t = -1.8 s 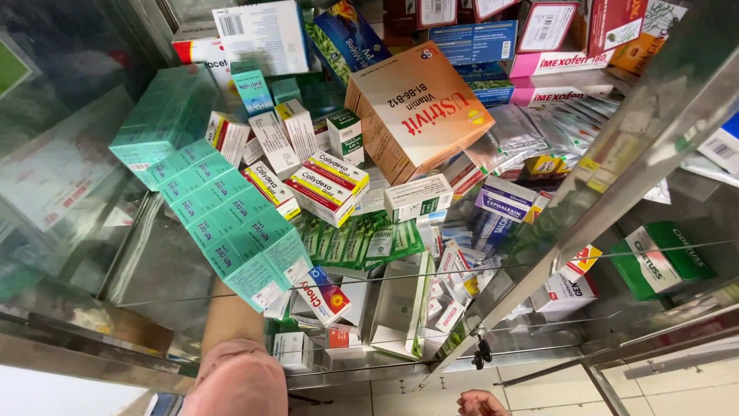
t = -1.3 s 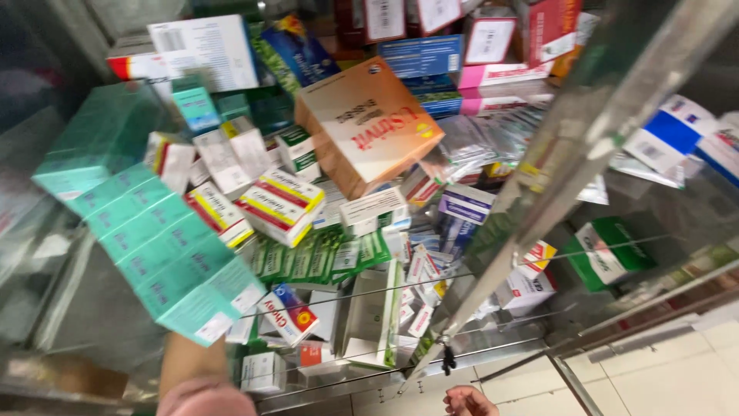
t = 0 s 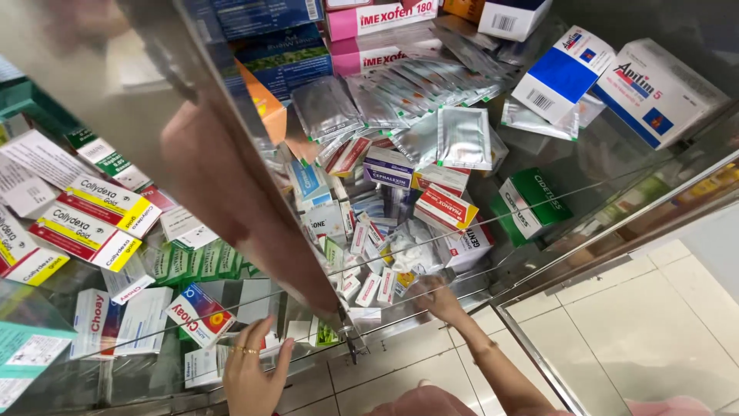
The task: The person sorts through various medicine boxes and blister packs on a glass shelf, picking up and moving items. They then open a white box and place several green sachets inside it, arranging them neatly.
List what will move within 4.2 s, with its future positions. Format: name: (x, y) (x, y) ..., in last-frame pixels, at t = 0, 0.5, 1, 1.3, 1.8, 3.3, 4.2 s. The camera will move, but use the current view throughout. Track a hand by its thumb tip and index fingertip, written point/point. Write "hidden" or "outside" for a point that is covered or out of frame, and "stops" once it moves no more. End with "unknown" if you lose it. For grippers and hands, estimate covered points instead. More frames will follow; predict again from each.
crumpled white tissue: hidden (408, 267) (430, 362) (445, 361) (425, 349) hidden hidden
left hand: (289, 340)/(270, 316) (285, 386)/(270, 371) (411, 377)/(417, 368) (436, 374)/(428, 340) (436, 363)/(407, 316) (304, 332)/(287, 333) (287, 392)/(281, 391)
right hand: (416, 303)/(418, 282) (407, 273)/(412, 253) (447, 369)/(425, 330) (452, 365)/(430, 340) (433, 346)/(429, 320) (432, 305)/(436, 299) (337, 399)/(347, 360)

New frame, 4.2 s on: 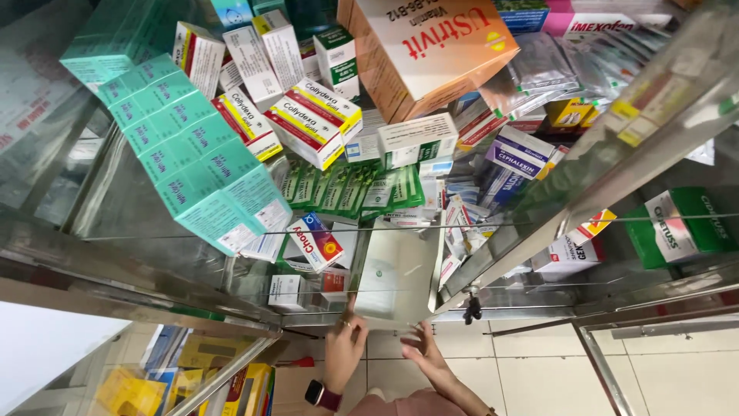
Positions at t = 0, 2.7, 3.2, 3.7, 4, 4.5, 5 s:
white and green cardboard box: (396, 275) outside (293, 384) (279, 384) (258, 373) (294, 341) (275, 348)
right hand: (401, 351)/(412, 320) (350, 409)/(333, 399) (351, 306)/(319, 286) (336, 289)/(316, 280) (319, 269)/(307, 257) (292, 208)/(297, 185) (314, 194)/(304, 175)

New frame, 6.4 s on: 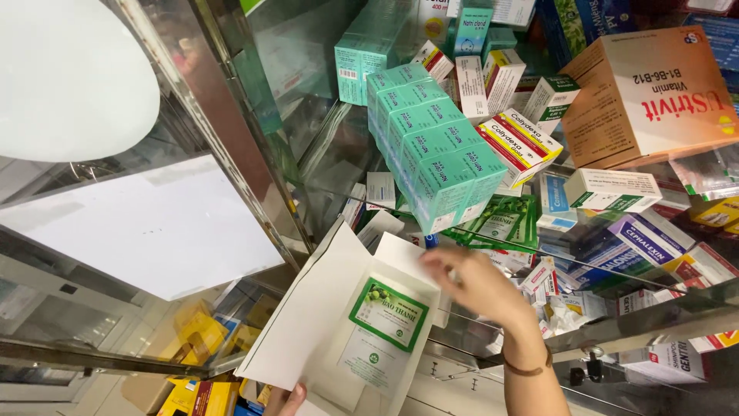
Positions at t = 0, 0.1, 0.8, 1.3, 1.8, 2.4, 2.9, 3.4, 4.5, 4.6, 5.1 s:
green Bao Thanh sachet: hidden hidden hidden (399, 311) (393, 292) (385, 298) (390, 297) (390, 297) (390, 297) (390, 297) hidden
green Bao Thanh sachet: hidden hidden hidden hidden hidden hidden hidden hidden (474, 231) (429, 260) (388, 292)
left hand: (300, 380)/(296, 356) (300, 378)/(296, 357) (308, 364)/(301, 349) (309, 362)/(308, 345) (312, 354)/(308, 352) (310, 365)/(308, 358) (303, 370)/(298, 355) (300, 368)/(293, 353) (304, 359)/(299, 355) stops
right hand: (428, 277)/(420, 262) (442, 234)/(441, 221) (435, 214)/(441, 203) (428, 316)/(432, 316) (420, 299)/(405, 297) (391, 334)/(380, 293) unknown

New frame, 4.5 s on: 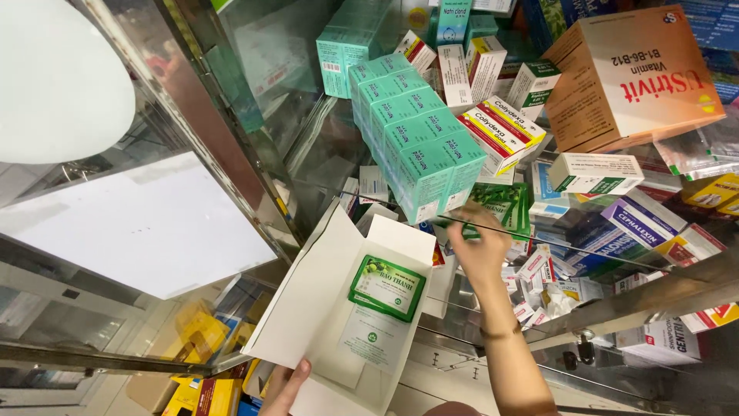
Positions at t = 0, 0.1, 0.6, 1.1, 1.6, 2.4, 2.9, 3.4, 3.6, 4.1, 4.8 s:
green Bao Thanh sachet: (468, 222) (424, 251) (384, 284) (388, 285) (388, 285) hidden hidden hidden hidden hidden hidden
small bunch of green sachets: hidden hidden hidden hidden hidden hidden hidden hidden (463, 218) (469, 240) (381, 338)
left hand: (303, 353)/(299, 349) (302, 355)/(298, 350) (306, 351)/(299, 352) (305, 355)/(305, 342) (308, 350)/(306, 346) (311, 349)/(302, 351) (311, 347)/(304, 347) (307, 346)/(309, 339) (308, 343)/(300, 345) (311, 348)/(303, 348) (321, 352)/(312, 346)
right hand: (451, 222)/(455, 216) (451, 257)/(453, 254) (401, 306)/(386, 288) (425, 217)/(429, 200) (447, 216)/(448, 208) (390, 304)/(405, 282) (386, 311)/(395, 272) (456, 234)/(447, 213) (446, 229)/(441, 216) (498, 249)/(497, 247) (419, 358)/(397, 346)

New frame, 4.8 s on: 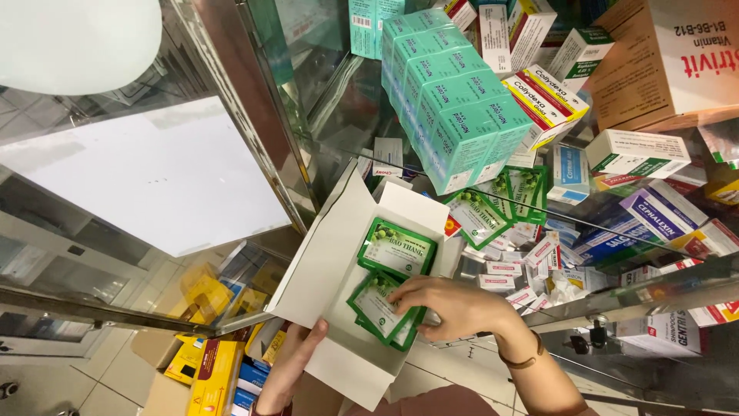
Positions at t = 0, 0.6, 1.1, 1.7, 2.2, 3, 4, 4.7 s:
small bunch of green sachets: (386, 309) (376, 311) (370, 307) (374, 320) (371, 324) (363, 316) (363, 315) hidden
green Bao Thanh sachet: (476, 217) (476, 217) (476, 217) (476, 217) (476, 217) (476, 217) (491, 204) (366, 313)
left hand: (322, 319)/(312, 313) (320, 319)/(314, 314) (320, 316)/(312, 311) (318, 312)/(313, 307) (323, 313)/(318, 309) (321, 307)/(321, 305) (316, 303)/(310, 307) (319, 302)/(314, 296)
right hand: (423, 331)/(402, 318) (376, 331)/(369, 300) (381, 357)/(356, 301) (390, 342)/(356, 308) (375, 321)/(370, 310) (367, 332)/(373, 284) (499, 227)/(512, 212) (380, 309)/(382, 294)

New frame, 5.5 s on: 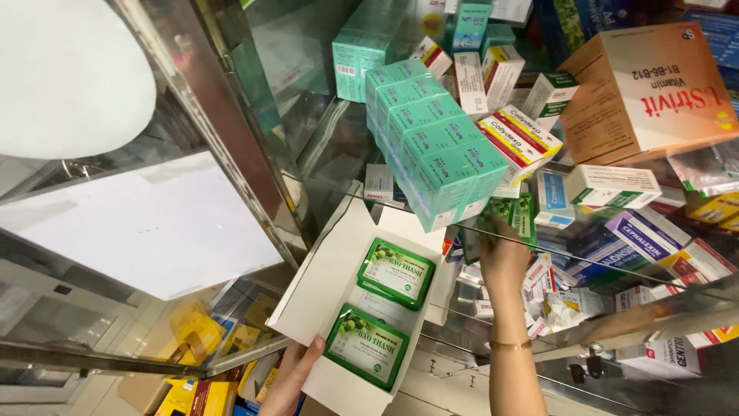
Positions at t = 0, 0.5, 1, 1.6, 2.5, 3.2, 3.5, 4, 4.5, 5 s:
green Bao Thanh sachet: (479, 235) (400, 299) (360, 340) (360, 341) (360, 341) hidden hidden hidden hidden hidden
green Bao Thanh sachet: hidden hidden hidden hidden (471, 249) (369, 331) (359, 333) (359, 336) (359, 336) hidden
green Bao Thanh sachet: hidden hidden hidden hidden (486, 224) (486, 224) (486, 224) (487, 222) (455, 265) (364, 326)
right hand: (481, 233)/(494, 213) (420, 308)/(419, 265) (380, 333)/(375, 305) (444, 210)/(453, 205) (516, 253)/(518, 250) (386, 329)/(383, 309) (380, 330)/(371, 303) (491, 238)/(523, 225) (477, 277)/(486, 255) (385, 320)/(385, 306)

